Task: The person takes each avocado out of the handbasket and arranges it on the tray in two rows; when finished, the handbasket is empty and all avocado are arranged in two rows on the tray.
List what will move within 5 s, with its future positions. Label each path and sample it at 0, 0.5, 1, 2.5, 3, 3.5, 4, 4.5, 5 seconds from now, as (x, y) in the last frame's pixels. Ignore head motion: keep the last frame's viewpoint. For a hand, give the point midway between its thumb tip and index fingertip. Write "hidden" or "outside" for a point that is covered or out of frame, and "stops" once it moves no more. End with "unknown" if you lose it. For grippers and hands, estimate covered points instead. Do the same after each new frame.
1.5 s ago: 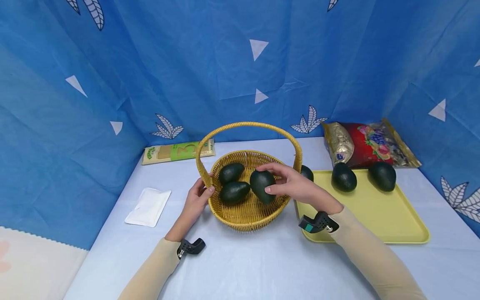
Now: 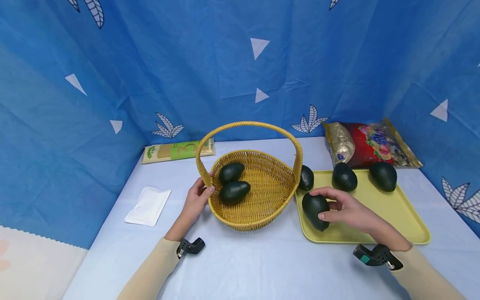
dark green avocado: (316, 211) (312, 215) (312, 215) (311, 219) stops
right hand: (315, 206) (309, 211) (308, 210) (315, 205) (323, 196) (284, 187) (239, 167) (229, 169) (221, 173)

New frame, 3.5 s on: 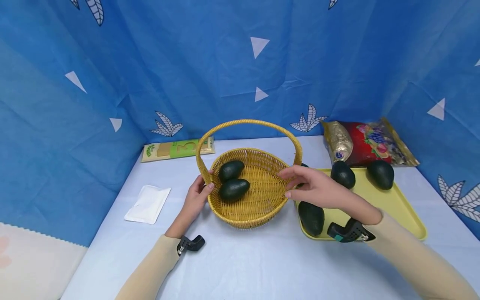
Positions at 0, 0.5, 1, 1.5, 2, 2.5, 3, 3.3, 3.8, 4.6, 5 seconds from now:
dark green avocado: (231, 170) (231, 170) (230, 171) (228, 172) (229, 173) (231, 172) (236, 172) (240, 175) (260, 189) (327, 193) (352, 206)
right hand: (283, 185) (239, 165) (229, 167) (221, 171) (219, 174) (221, 173) (225, 170) (229, 174) (253, 188) (325, 188) (351, 199)

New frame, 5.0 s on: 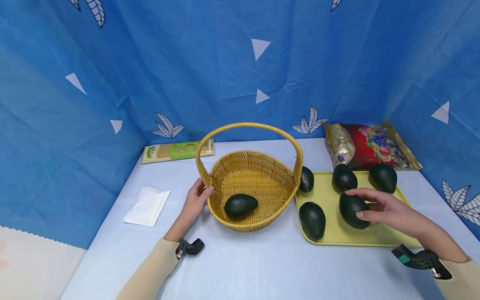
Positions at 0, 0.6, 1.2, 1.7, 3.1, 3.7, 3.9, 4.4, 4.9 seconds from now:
dark green avocado: (354, 210) (362, 220) (360, 220) (365, 222) (364, 221) (360, 223) stops
right hand: (353, 203) (359, 215) (359, 213) (362, 214) (364, 209) (371, 191) (354, 189) (276, 199) (233, 206)

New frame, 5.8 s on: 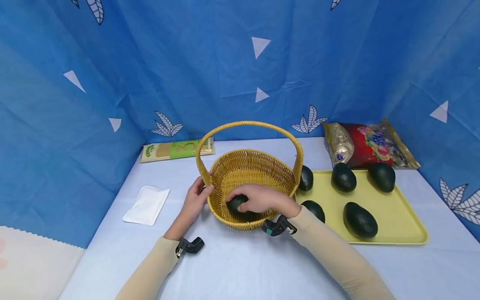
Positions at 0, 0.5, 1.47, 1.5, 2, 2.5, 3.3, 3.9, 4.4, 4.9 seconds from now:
dark green avocado: (242, 208) (241, 207) (238, 196) (239, 195) (257, 188) (287, 194) (337, 198) (387, 203) (400, 214) (405, 218)
right hand: (231, 207) (231, 203) (230, 194) (230, 193) (252, 184) (286, 190) (339, 189) (388, 193) (402, 203) (399, 208)

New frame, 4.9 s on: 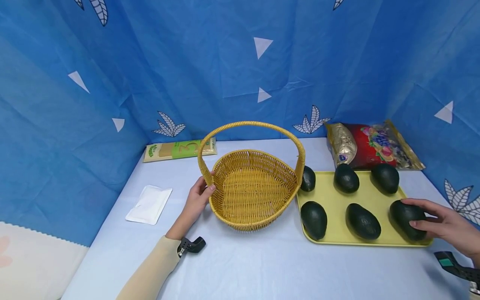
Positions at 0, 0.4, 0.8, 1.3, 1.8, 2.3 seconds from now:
right hand: (402, 209) (407, 211) (413, 213) (416, 211) (418, 209) (420, 207)

